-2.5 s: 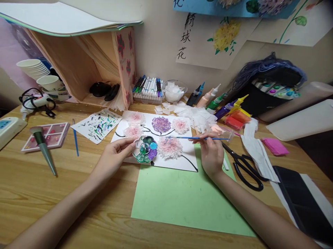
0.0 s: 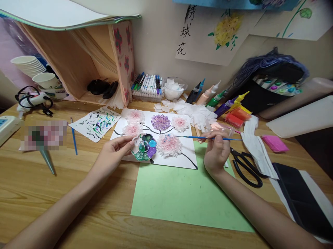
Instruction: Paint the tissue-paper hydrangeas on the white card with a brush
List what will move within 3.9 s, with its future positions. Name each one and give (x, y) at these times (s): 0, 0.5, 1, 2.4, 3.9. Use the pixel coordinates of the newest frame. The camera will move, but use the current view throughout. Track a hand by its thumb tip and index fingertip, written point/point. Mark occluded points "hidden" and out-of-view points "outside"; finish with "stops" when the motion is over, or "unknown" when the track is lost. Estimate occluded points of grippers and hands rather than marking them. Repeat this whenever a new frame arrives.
thin blue paintbrush: (210, 138) (208, 139) (197, 149) (201, 142) (186, 109)
right hand: (218, 135)/(208, 139) (214, 136)/(205, 139) (207, 150)/(200, 149) (207, 142)/(198, 143) (187, 105)/(181, 117)

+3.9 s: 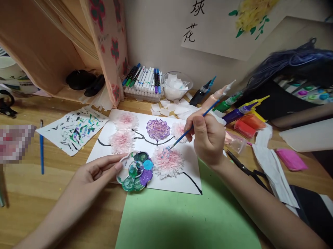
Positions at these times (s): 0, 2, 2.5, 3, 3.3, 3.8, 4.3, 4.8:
thin blue paintbrush: (196, 122) hidden hidden (188, 135) (190, 137) (192, 136) (203, 151) (191, 157)

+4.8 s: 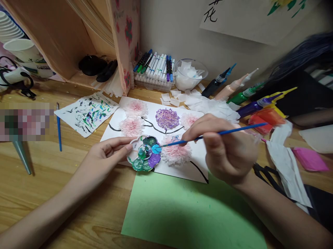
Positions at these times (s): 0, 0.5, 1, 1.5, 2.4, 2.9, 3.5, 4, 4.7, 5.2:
thin blue paintbrush: (211, 136) (216, 116) (205, 117) (210, 114) (230, 122) (214, 125) (218, 123) (219, 125) (220, 129) (210, 128)
right hand: (207, 136)/(187, 143) (214, 111)/(199, 124) (207, 111)/(194, 124) (212, 107)/(197, 121) (230, 121)/(204, 133) (206, 125)/(194, 136) (211, 121)/(196, 134) unknown

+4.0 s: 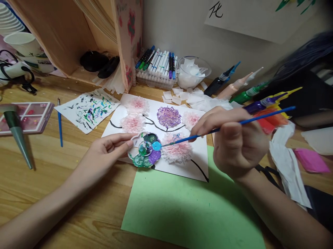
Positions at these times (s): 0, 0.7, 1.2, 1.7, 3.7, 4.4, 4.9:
thin blue paintbrush: (223, 123) (223, 126) (213, 125) (218, 123) hidden (214, 112) (213, 115)

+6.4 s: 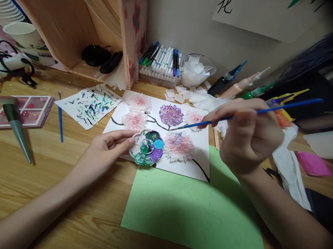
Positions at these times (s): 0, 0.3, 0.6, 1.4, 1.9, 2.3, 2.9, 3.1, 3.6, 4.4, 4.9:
thin blue paintbrush: hidden (211, 114) (218, 110) (214, 114) (216, 112) (220, 109) (221, 109) (220, 110) (227, 123) (215, 112) (215, 114)

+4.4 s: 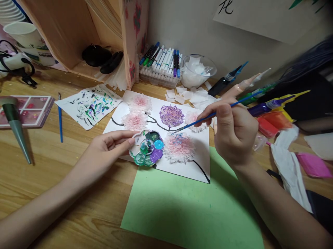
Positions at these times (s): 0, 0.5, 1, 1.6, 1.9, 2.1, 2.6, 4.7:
thin blue paintbrush: (216, 113) (216, 115) (213, 115) (215, 116) (221, 115) (245, 118) (247, 120) hidden
right hand: (220, 108)/(199, 119) (215, 111)/(197, 123) (215, 111)/(197, 125) (217, 110)/(199, 124) (220, 110)/(200, 122) (242, 115)/(207, 126) (251, 114)/(216, 126) unknown

